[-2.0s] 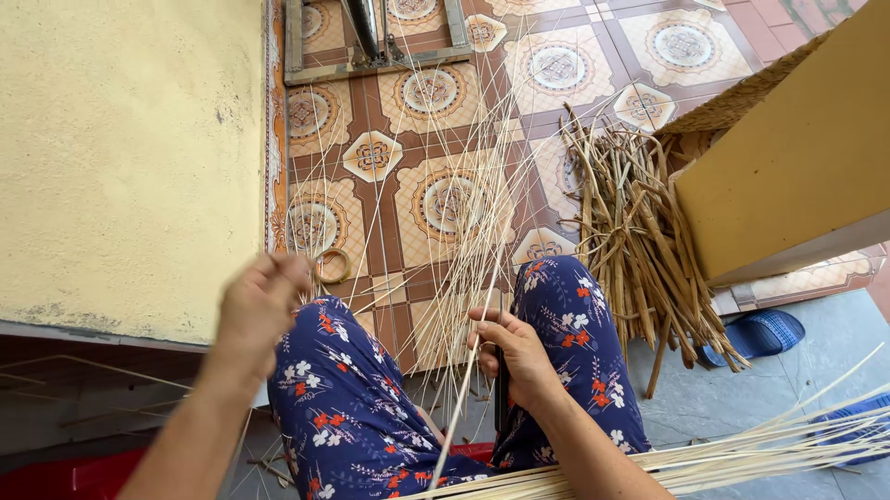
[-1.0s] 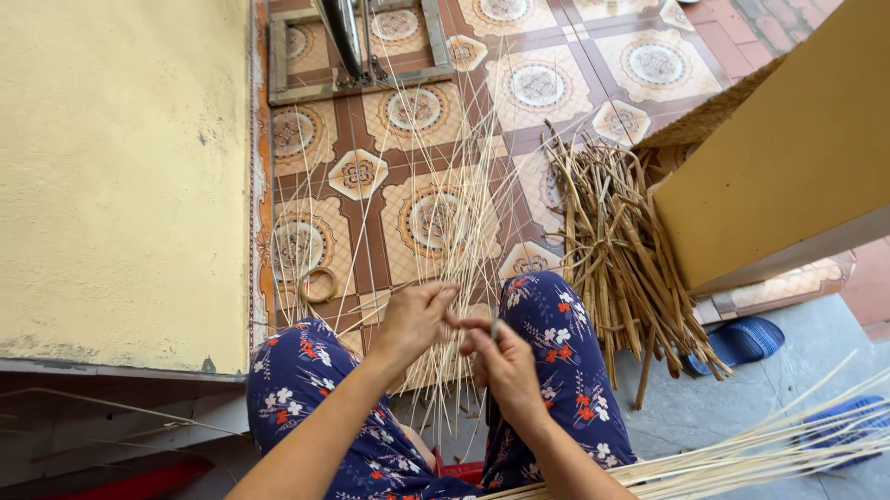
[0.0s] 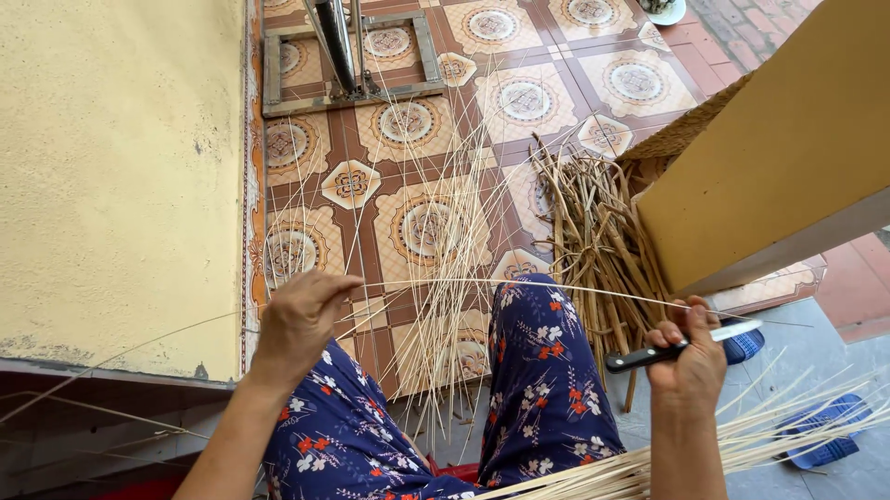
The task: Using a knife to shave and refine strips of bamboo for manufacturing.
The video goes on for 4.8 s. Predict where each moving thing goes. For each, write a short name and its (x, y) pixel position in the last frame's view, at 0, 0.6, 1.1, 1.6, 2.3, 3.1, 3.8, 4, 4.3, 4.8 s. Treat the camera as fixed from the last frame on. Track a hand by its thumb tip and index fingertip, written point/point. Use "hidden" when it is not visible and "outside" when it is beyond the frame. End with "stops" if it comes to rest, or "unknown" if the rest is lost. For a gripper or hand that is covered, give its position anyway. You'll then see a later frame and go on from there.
black-handled knife: (681, 347) (758, 371) (507, 340) (587, 283) (466, 418) (464, 428) (462, 436) (485, 424) (523, 353) (483, 375)
long thin bamboo strip: (515, 282) (437, 267) (507, 281) (470, 303) (411, 402) (419, 394) (423, 398) (421, 394) (432, 366) (431, 380)
left hand: (350, 289)/(356, 280) (425, 277)/(427, 282) (470, 304)/(470, 300) (335, 365)/(345, 369) (411, 402)/(413, 393) (412, 396)/(421, 400) (411, 401)/(422, 414) (408, 413)/(412, 425) (312, 476)/(303, 486) (406, 421)/(424, 422)
right hand: (705, 304)/(699, 302) (813, 335)/(794, 328) (489, 300)/(477, 305) (588, 241)/(574, 248) (441, 374)/(417, 355) (441, 401)/(423, 366) (442, 413)/(422, 383) (458, 380)/(432, 356) (519, 292)/(501, 286) (467, 336)/(448, 321)

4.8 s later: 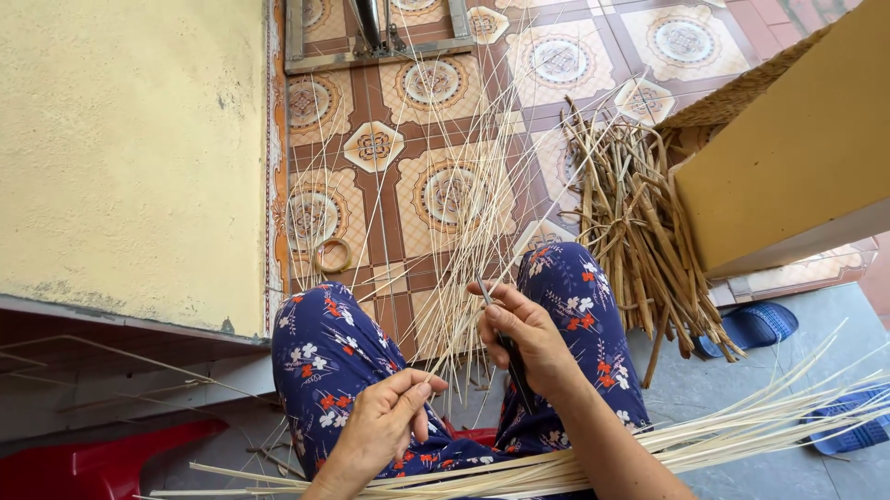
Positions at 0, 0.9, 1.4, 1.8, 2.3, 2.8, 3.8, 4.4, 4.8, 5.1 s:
black-handled knife: (506, 344) (480, 373) (508, 308) (506, 218) (601, 273) (526, 360) (539, 427) (496, 319) (520, 290) (552, 231)
long thin bamboo strip: (452, 347) (365, 238) (486, 308) (469, 302) (520, 380) (487, 315) (403, 129) hidden hidden hidden
long thin bamboo strip: hidden hidden hidden hidden hidden hidden (554, 392) (589, 355) (485, 293) (515, 227)
flat pale bamboo strip: hidden hidden hidden hidden hidden hidden hidden hidden (325, 412) (387, 466)
left hand: (426, 387)/(443, 388) (365, 257)/(375, 241) (470, 288)/(458, 270) (463, 465)/(469, 465) (449, 403)/(450, 404) (405, 372)/(419, 376) (374, 175)/(400, 167) (473, 176)/(473, 155) (434, 391)/(443, 367) (420, 466)/(436, 444)
right hand: (491, 305)/(471, 289) (448, 338)/(423, 329) (486, 269)/(475, 265) (488, 198)/(487, 201) (599, 217)/(557, 207) (506, 363)/(500, 339) (516, 412)/(494, 416) (471, 287)/(461, 298) (502, 244)/(495, 256) (535, 186)/(526, 198)

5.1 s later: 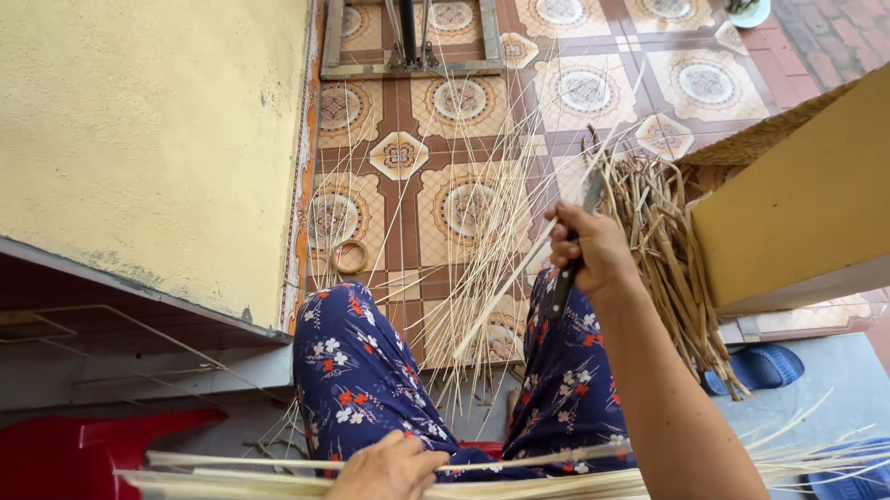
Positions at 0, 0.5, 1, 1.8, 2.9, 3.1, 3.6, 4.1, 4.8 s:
black-handled knife: (576, 250) (516, 308) (446, 473) (529, 388) (507, 363) (506, 363) (504, 361) (499, 364) (479, 377)
long thin bamboo strip: (540, 243) (507, 278) (506, 253) (554, 262) (542, 241) (530, 244) (538, 257) (537, 270) (506, 281)
flat pale bamboo strip: (396, 465) (358, 441) stops
left hand: (426, 470)/(442, 450) (492, 359)/(496, 323) (469, 303)/(469, 265) (520, 332)/(530, 294) (508, 335)/(515, 299) (511, 344)/(510, 302) (503, 340)/(509, 314) (448, 336)/(464, 329) (464, 379)/(460, 392)
right hand: (563, 205)/(553, 216) (515, 286)/(496, 326) (441, 488)/(442, 487) (527, 366)/(509, 325) (507, 371)/(503, 331) (507, 367)/(506, 331) (508, 362)/(501, 334) (503, 365)/(505, 336) (482, 386)/(478, 351)

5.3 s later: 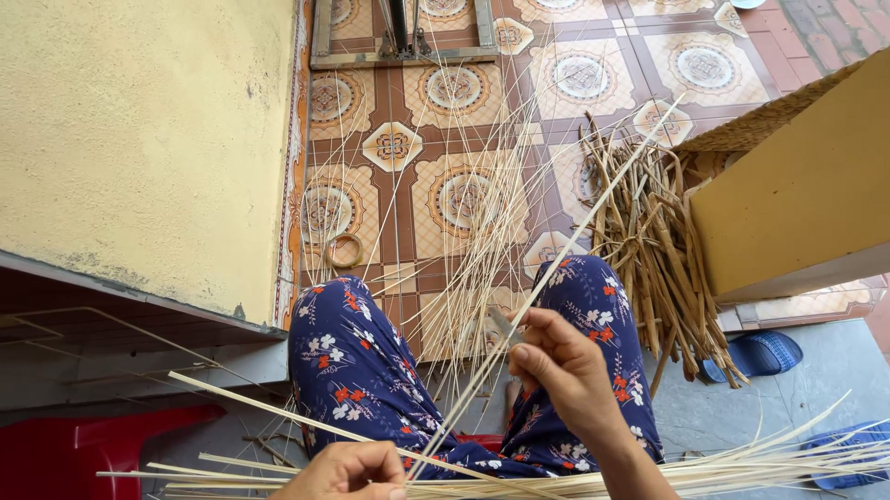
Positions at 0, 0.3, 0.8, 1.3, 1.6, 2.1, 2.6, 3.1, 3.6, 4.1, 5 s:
black-handled knife: (517, 344) (472, 372) (494, 352) (508, 344) (484, 368) (556, 327) (491, 354) (548, 323) (485, 354) (543, 322) (582, 315)
long thin bamboo strip: (545, 281) (524, 277) (529, 286) (525, 300) (485, 344) (540, 316) (491, 340) (530, 317) (486, 340) (505, 347) (455, 384)
left hand: (401, 487)/(393, 490) (439, 391)/(461, 400) (404, 463)/(409, 479) unknown
right hand: (522, 344)/(516, 318) (477, 383)/(470, 347) (504, 352)/(494, 320) (512, 350)/(505, 318) (486, 375)/(479, 339) (552, 322)/(546, 295) (493, 362)/(485, 331) (542, 322)/(535, 296) (490, 363)/(483, 334) (539, 321)/(530, 298) (568, 286)/(560, 263)

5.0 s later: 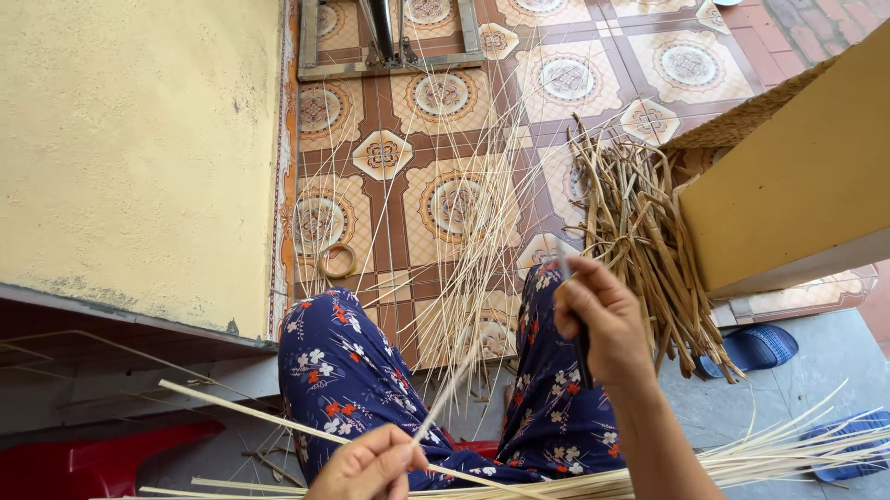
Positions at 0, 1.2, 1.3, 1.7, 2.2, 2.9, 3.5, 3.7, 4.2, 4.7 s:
black-handled knife: (576, 317) (566, 275) (527, 326) (565, 265) (603, 151) (523, 301) (503, 404) (544, 318) (557, 346) (533, 424)
long thin bamboo strip: (452, 389) (421, 373) (420, 374) (396, 289) (409, 308) (436, 337) (454, 343) (465, 373) (482, 350) (461, 280)
left hand: (406, 442)/(418, 457) (444, 341)/(458, 345) (450, 327)/(462, 330) (400, 296)/(413, 290) (407, 324)/(420, 313) (434, 321)/(448, 317) (451, 284)/(461, 275) (467, 359)/(486, 358) (483, 341)/(498, 344) (502, 344)/(506, 329)
right hand: (562, 289)/(553, 266) (554, 211)/(543, 214) (505, 256)/(492, 259) (544, 201)/(536, 213) (597, 95)/(591, 103) (492, 241)/(485, 245) (465, 340)/(460, 351) (524, 275)/(509, 278) (554, 287)/(524, 275) (532, 427)/(524, 374)

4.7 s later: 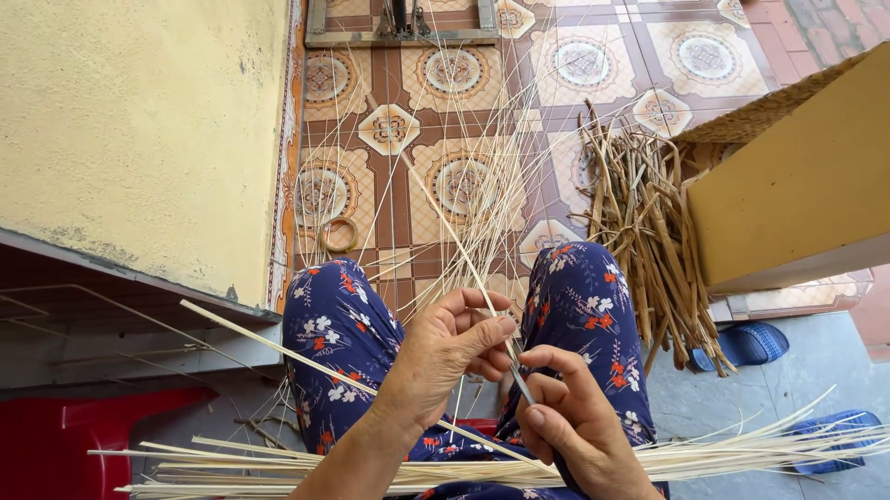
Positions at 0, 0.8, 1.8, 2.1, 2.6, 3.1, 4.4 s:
black-handled knife: (531, 403) (532, 408) (532, 400) (531, 403) (530, 409) (522, 387) (508, 341)
long thin bamboo strip: (466, 257) (459, 234) (455, 234) (457, 230) (463, 235) (485, 249) (552, 261)
left hand: (505, 322)/(508, 308) (508, 323)/(510, 308) (514, 329)/(515, 311) (516, 339)/(517, 321) (500, 322)/(510, 326) (491, 349)/(501, 367) (393, 470)/(410, 464)
right hand: (531, 406)/(524, 354) (533, 407)/(519, 360) (533, 400)/(528, 359) (536, 406)/(531, 371) (534, 411)/(531, 377) (529, 397)/(529, 366) (510, 359)/(502, 327)

